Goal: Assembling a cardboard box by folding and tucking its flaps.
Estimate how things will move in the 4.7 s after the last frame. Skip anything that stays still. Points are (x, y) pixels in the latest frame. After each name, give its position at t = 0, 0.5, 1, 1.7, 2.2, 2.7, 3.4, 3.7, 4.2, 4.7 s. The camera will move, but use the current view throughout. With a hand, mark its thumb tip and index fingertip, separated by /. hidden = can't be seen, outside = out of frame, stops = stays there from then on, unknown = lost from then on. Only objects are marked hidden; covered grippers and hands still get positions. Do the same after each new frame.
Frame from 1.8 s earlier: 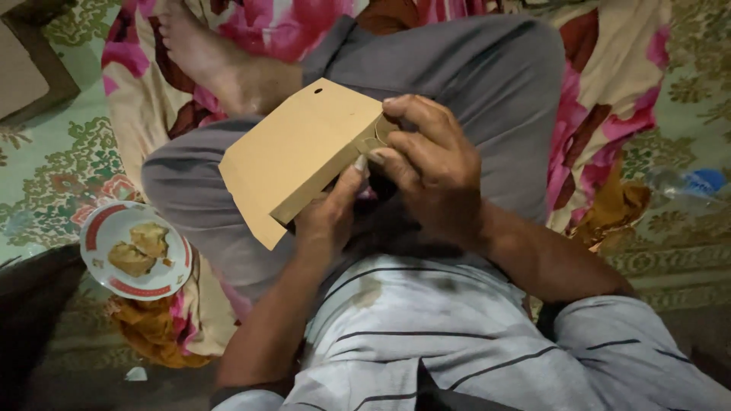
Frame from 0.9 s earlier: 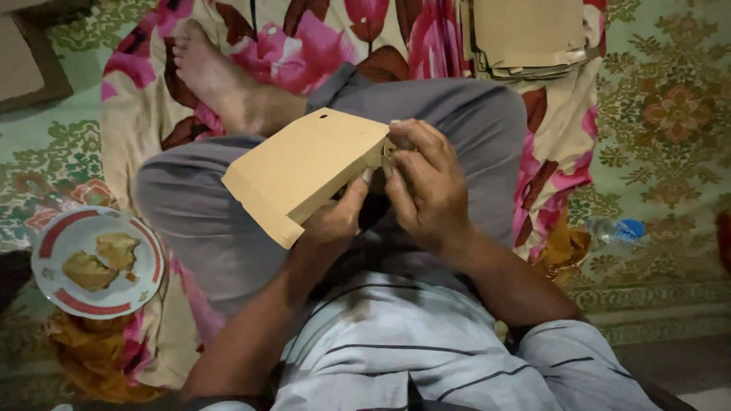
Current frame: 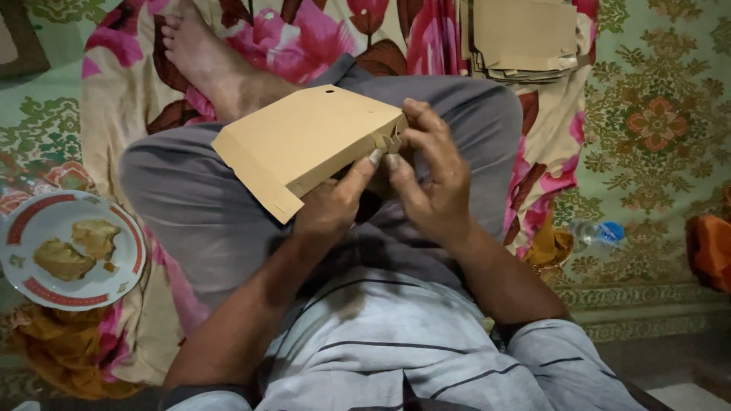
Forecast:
brown cardboard box: (312, 146) (314, 145) (308, 152) (313, 150) (317, 151) (323, 157) (324, 164) stops
left hand: (381, 142)/(362, 119) (382, 148)/(370, 125) (366, 170)/(374, 149) (373, 168)/(372, 143) (322, 190)/(322, 166) (325, 200)/(321, 174) (327, 206)/(321, 183) (327, 208)/(321, 187) (329, 214)/(324, 198) (329, 212)/(325, 204)
right hand: (391, 155)/(400, 145) (396, 149)/(399, 139) (395, 147)/(392, 142) (406, 142)/(402, 139) (404, 138)/(399, 145) (403, 140)/(399, 148) (403, 149)/(403, 127) (397, 152)/(399, 123) (392, 148)/(392, 123) (392, 147)/(392, 126)

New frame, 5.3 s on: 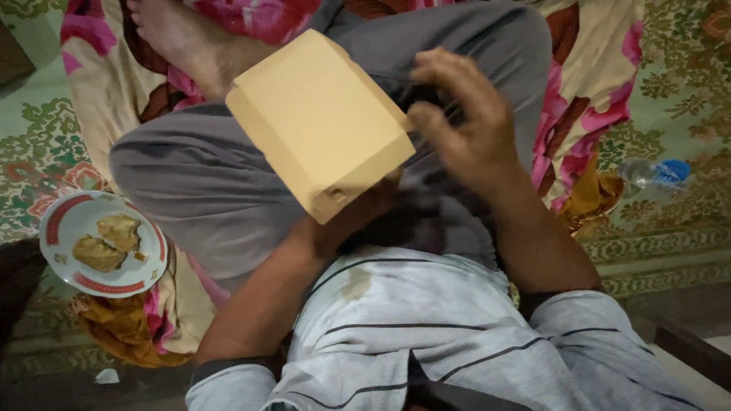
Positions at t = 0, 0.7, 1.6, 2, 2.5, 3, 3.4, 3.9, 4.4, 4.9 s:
brown cardboard box: (319, 123) (333, 91) (358, 89) (361, 87) (390, 107) (369, 124) (373, 135) (390, 131) (394, 134) (397, 131)
left hand: (348, 168)/(345, 168) (366, 154)/(365, 166) (309, 75)/(273, 28) (269, 101)/(273, 104) (286, 77)/(288, 73) (321, 84)/(315, 89) (309, 102)/(313, 96) (313, 93)/(306, 89) (304, 92)/(311, 91) (313, 102)/(313, 107)
right hand: (409, 113)/(413, 81) (373, 173)/(382, 135) (445, 93)/(442, 92) (446, 103)/(440, 93) (457, 104)/(481, 59) (382, 107)/(403, 81) (349, 68)/(348, 70) (346, 79)/(339, 70) (346, 66)/(339, 73) (333, 72)/(346, 90)

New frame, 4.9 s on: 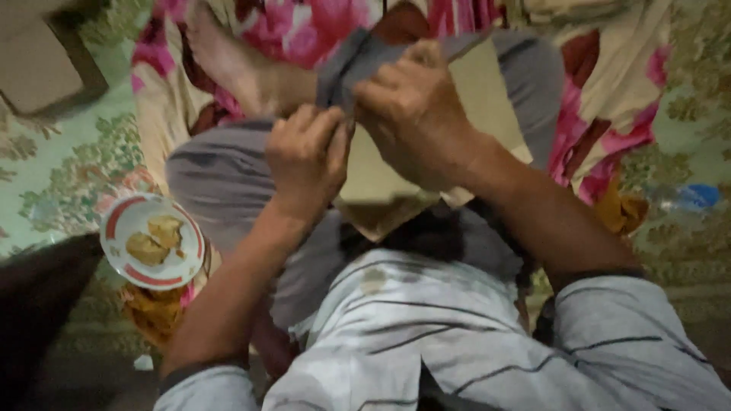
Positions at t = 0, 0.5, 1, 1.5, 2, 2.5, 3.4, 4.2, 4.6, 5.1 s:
brown cardboard box: (417, 146) (420, 131) (416, 141) (410, 140) (412, 136) (414, 136) (412, 132) (402, 135) stops
left hand: (342, 118)/(342, 122) (336, 110)/(341, 116) (332, 113)/(336, 112) (343, 114)/(345, 117) (333, 135)/(344, 125) (333, 126)/(341, 121) (340, 124)/(345, 121) (341, 129)/(347, 123) (344, 126)/(347, 122) (341, 116)/(342, 113)
right hand: (361, 93)/(372, 109) (366, 95)/(370, 93) (370, 99)/(371, 102) (375, 76)/(375, 75) (366, 87)/(365, 87) (361, 97)/(372, 105) (469, 66)/(487, 49) (453, 72)/(458, 61) (450, 84)/(446, 74) (457, 118)/(426, 78)

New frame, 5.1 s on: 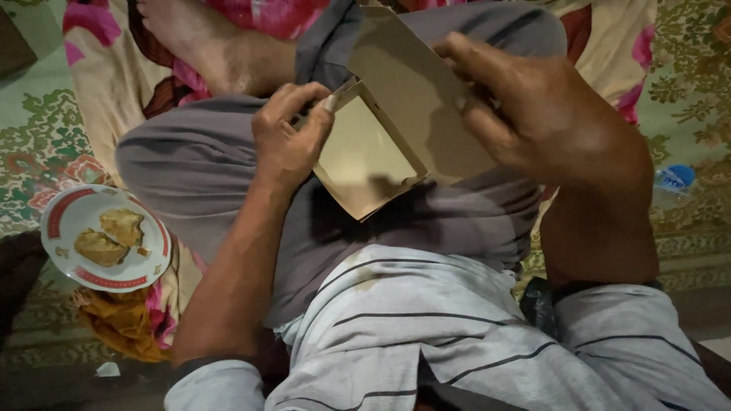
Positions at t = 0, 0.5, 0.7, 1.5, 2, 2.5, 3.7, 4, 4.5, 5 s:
brown cardboard box: (395, 120) (389, 119) (384, 121) (373, 135) (388, 142) (406, 115) (376, 132) (360, 140) stops
left hand: (328, 100)/(329, 96) (340, 69)/(319, 18) (347, 64)/(307, 9) (339, 126)/(346, 117) (363, 90)/(369, 86) (336, 68)/(329, 22) (328, 45)/(352, 64) (325, 75)/(333, 74) (296, 94)/(302, 88) (303, 107)/(306, 96)
right hand: (466, 103)/(433, 56) (459, 116)/(414, 56) (432, 141)/(393, 71) (403, 161)/(395, 92) (427, 193)/(430, 136) (490, 134)/(489, 101) (438, 166)/(426, 147) (413, 184)/(395, 175) (372, 212)/(357, 202) (363, 219)/(348, 201)

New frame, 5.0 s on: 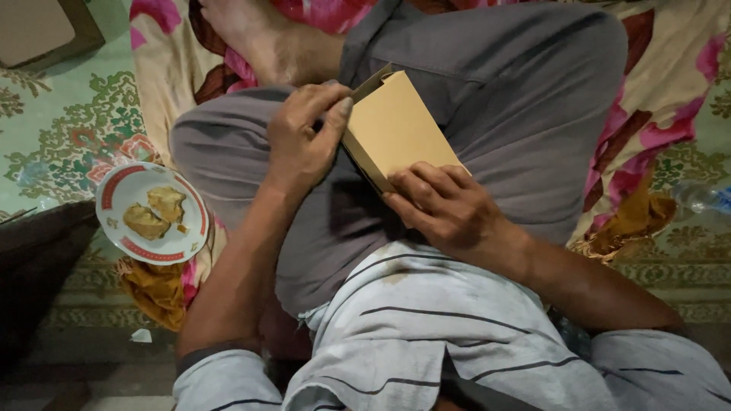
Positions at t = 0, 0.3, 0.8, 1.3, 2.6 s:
left hand: (347, 99)/(351, 89) (364, 109)/(363, 98) (357, 104)/(359, 104) (360, 95)/(361, 102) (360, 97)/(355, 112)
right hand: (397, 213)/(383, 195) (398, 212)/(382, 195) (427, 231)/(414, 188) (403, 214)/(396, 206) (404, 223)/(428, 203)

